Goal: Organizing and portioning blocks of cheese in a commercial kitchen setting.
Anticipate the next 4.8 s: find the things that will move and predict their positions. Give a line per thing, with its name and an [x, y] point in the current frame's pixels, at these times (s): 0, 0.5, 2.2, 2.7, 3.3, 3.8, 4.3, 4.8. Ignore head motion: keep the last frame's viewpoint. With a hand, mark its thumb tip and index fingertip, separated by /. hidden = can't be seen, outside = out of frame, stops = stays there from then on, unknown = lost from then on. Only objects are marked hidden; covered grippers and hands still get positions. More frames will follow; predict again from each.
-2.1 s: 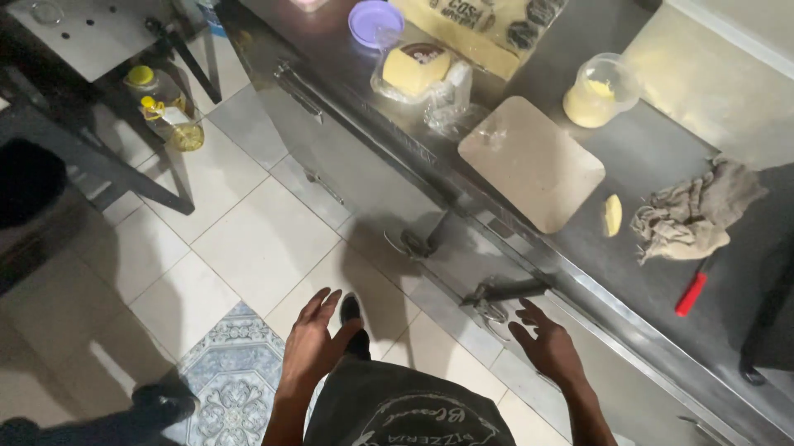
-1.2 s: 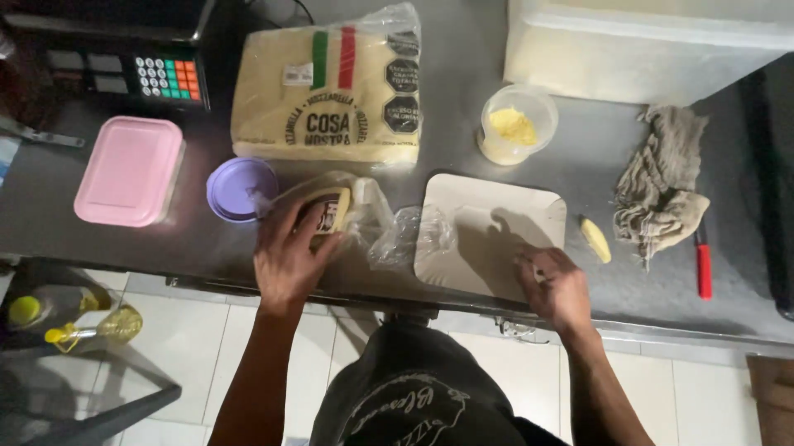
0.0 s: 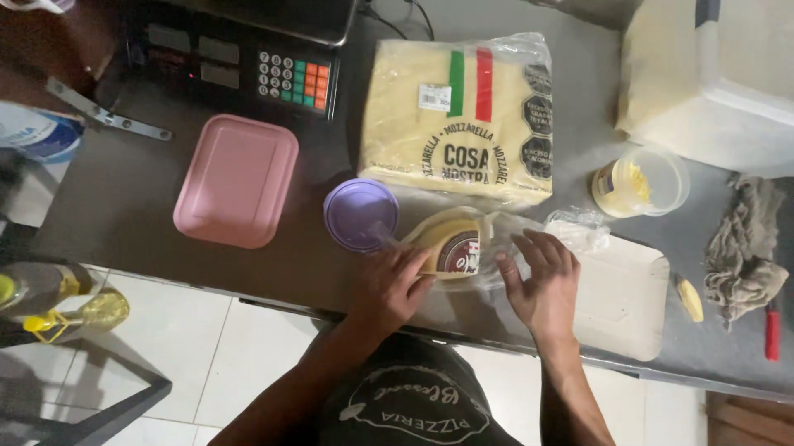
red-handled knife: [772, 320] [772, 320] [772, 320] [765, 317] outside [716, 325] [513, 323] [498, 335]
left hand: [431, 279]/[424, 246] [430, 280]/[427, 249] [383, 271]/[383, 255] [330, 258]/[319, 245] [319, 270]/[311, 259] [448, 287]/[440, 266] [454, 274]/[462, 234] [437, 276]/[467, 250]
right hand: [499, 258]/[514, 239] [478, 283]/[504, 252] [559, 360]/[562, 354] [778, 339]/[789, 338] outside [729, 354]/[732, 342] [514, 367]/[523, 339] [509, 384]/[514, 359]

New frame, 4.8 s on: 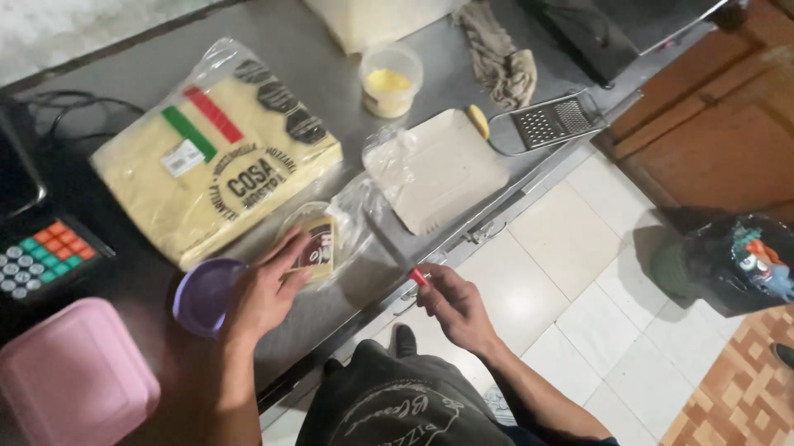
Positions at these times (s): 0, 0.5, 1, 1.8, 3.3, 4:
cheese wedge with brown label: [311, 247] [319, 240] [320, 234] [320, 249] [281, 233] [321, 242]
red-handled knife: [404, 260] [435, 253] [410, 249] [369, 262] [412, 251] [408, 246]
left hand: [313, 271]/[312, 233] [310, 262]/[316, 232] [327, 250]/[289, 218] [311, 255]/[284, 231] [244, 245]/[242, 233] [335, 259]/[305, 229]
right hand: [428, 286]/[419, 267] [444, 279]/[431, 273] [434, 276]/[427, 249] [396, 280]/[384, 256] [437, 269]/[429, 252] [432, 274]/[424, 250]

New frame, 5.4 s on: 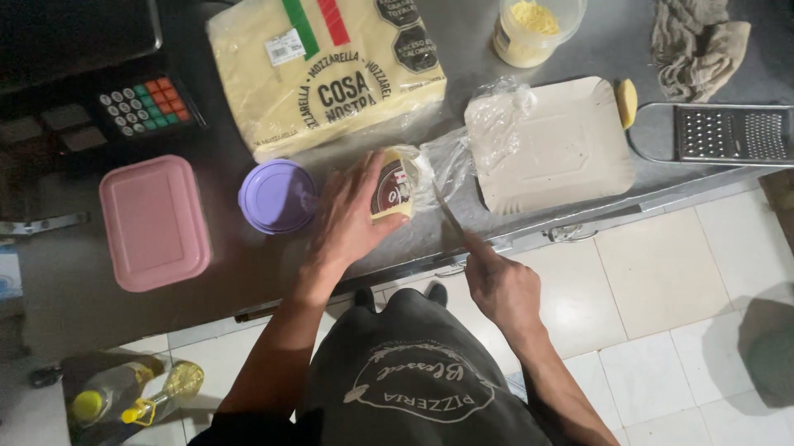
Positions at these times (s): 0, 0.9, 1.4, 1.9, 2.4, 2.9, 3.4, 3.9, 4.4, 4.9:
red-handled knife: [455, 224] [476, 232] [468, 221] [449, 218] [411, 200] [410, 203] [412, 206] [409, 203] [411, 206] [445, 195]
left hand: [406, 219]/[379, 148] [387, 210]/[354, 157] [378, 212]/[356, 171] [366, 210]/[372, 167] [368, 112]/[367, 88] [373, 108]/[369, 87] [361, 124]/[364, 98] [360, 129]/[370, 103] [363, 134]/[371, 104] [365, 159]/[360, 120]
right hand: [474, 257]/[471, 234] [494, 268]/[495, 238] [490, 258]/[489, 240] [473, 245]/[474, 239] [430, 213]/[437, 207] [425, 216]/[436, 209] [425, 217]/[436, 205] [426, 218]/[437, 209] [425, 217]/[434, 209] [466, 224]/[465, 221]

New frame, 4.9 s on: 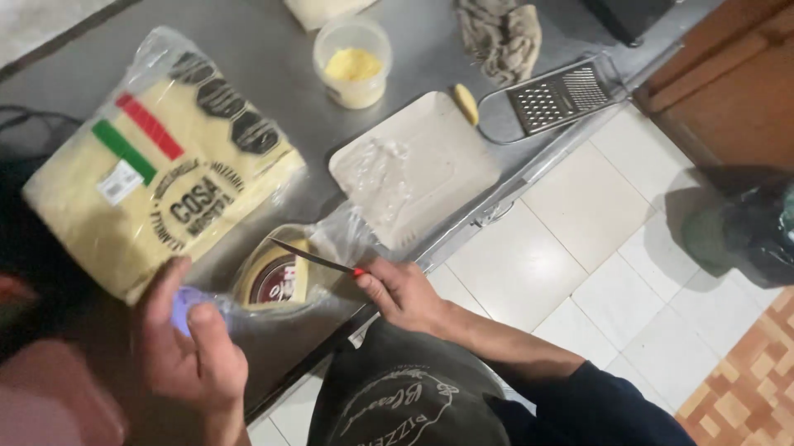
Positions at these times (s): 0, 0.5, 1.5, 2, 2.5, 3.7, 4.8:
red-handled knife: [333, 264] [494, 227] [674, 376] outside outside hidden outside
left hand: [199, 301]/[181, 263] [389, 293]/[382, 271] [718, 237]/[722, 219] outside outside outside outside
right hand: [362, 283]/[363, 278] [488, 255]/[482, 248] [651, 388]/[636, 386] [762, 334]/[748, 330] outside outside outside

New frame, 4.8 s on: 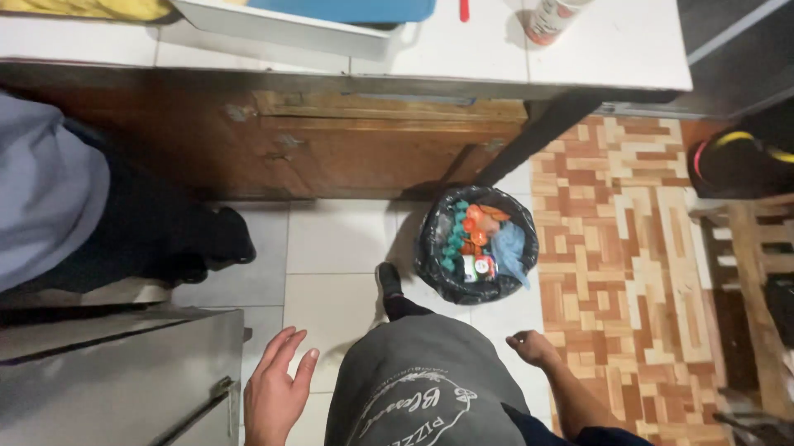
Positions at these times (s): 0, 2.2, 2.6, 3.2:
left hand: [315, 348]/[304, 329] outside outside outside

